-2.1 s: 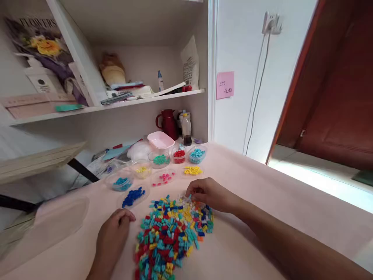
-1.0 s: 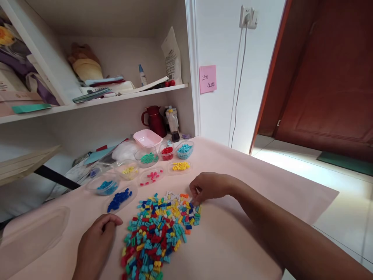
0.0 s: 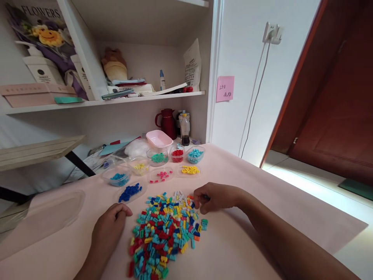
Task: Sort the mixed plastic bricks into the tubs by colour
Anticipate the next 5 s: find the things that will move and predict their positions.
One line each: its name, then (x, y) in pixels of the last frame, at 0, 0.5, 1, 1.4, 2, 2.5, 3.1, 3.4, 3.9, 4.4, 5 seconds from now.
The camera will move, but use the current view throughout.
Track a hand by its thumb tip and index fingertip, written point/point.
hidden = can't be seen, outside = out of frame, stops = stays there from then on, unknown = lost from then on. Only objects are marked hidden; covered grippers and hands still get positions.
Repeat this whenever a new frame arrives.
small light blue brick: hidden hidden hidden hidden (207, 199) (202, 196) (199, 197) stops
small light blue brick: hidden hidden (197, 198) (200, 193) (200, 193) (199, 196) (198, 191) (198, 189) (198, 185) hidden hidden
right hand: (206, 214)/(199, 210) (199, 216)/(190, 213) (201, 200)/(196, 199) (202, 188)/(200, 192) (211, 206)/(199, 193) (211, 198)/(198, 197) (205, 202)/(198, 197) (205, 201)/(200, 199) (200, 189)/(200, 187) (199, 149)/(200, 148) (222, 202)/(215, 198)

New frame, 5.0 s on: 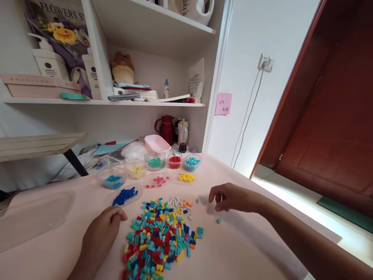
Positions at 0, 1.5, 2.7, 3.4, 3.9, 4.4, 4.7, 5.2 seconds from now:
right hand: (218, 211)/(212, 206) (202, 202)/(197, 202) (190, 170)/(188, 173) (195, 201)/(187, 199) (194, 209)/(187, 205) (193, 205)/(189, 208) (190, 206)/(181, 202) (192, 210)/(181, 218)

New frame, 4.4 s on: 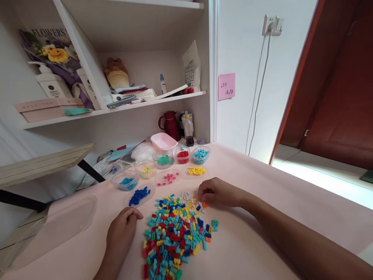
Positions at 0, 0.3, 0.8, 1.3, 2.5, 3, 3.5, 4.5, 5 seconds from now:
right hand: (205, 199)/(201, 203) (201, 200)/(192, 197) (204, 205)/(193, 213) (206, 209)/(193, 219) (205, 205)/(199, 209) (205, 208)/(200, 211) (207, 212)/(202, 209) (208, 216)/(202, 213) (206, 213)/(202, 213)

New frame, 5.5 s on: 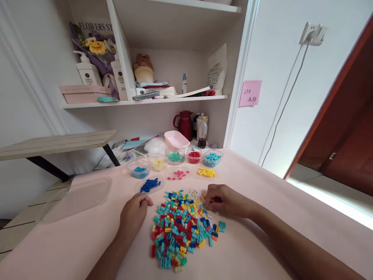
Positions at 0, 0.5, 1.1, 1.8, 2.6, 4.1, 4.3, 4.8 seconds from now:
small blue brick: (205, 207) (203, 207) (171, 187) hidden hidden hidden hidden hidden
right hand: (212, 208)/(209, 211) (206, 210)/(204, 208) (172, 187)/(174, 187) (183, 175)/(182, 179) (223, 223)/(216, 219) (219, 146)/(220, 145) (216, 153)/(214, 152) (209, 203)/(203, 200)

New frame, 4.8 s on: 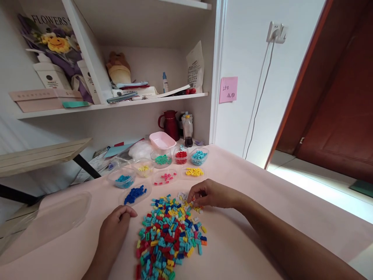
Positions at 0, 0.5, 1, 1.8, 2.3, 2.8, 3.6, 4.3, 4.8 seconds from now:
light blue brick: (190, 205) (193, 208) (196, 211) hidden hidden hidden hidden hidden hidden
right hand: (195, 208)/(188, 206) (198, 209)/(191, 209) (202, 215)/(193, 214) (196, 209)/(191, 206) (192, 202)/(189, 202) (195, 208)/(193, 207) (195, 206)/(192, 206) (194, 210)/(191, 209) (200, 150)/(198, 145)

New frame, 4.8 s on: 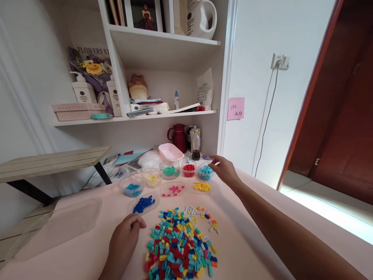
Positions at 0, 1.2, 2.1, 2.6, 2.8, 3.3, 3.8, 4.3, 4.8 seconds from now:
small green brick: hidden hidden hidden (195, 214) (195, 215) (176, 162) hidden hidden hidden
light blue brick: hidden hidden hidden hidden hidden hidden hidden (209, 247) (204, 231)
right hand: (210, 165)/(208, 159) (207, 235)/(197, 232) (205, 232)/(201, 229) (199, 220)/(198, 215) (200, 220)/(199, 216) (177, 166)/(176, 162) (185, 191)/(183, 194) (216, 258)/(210, 246) (211, 240)/(201, 234)

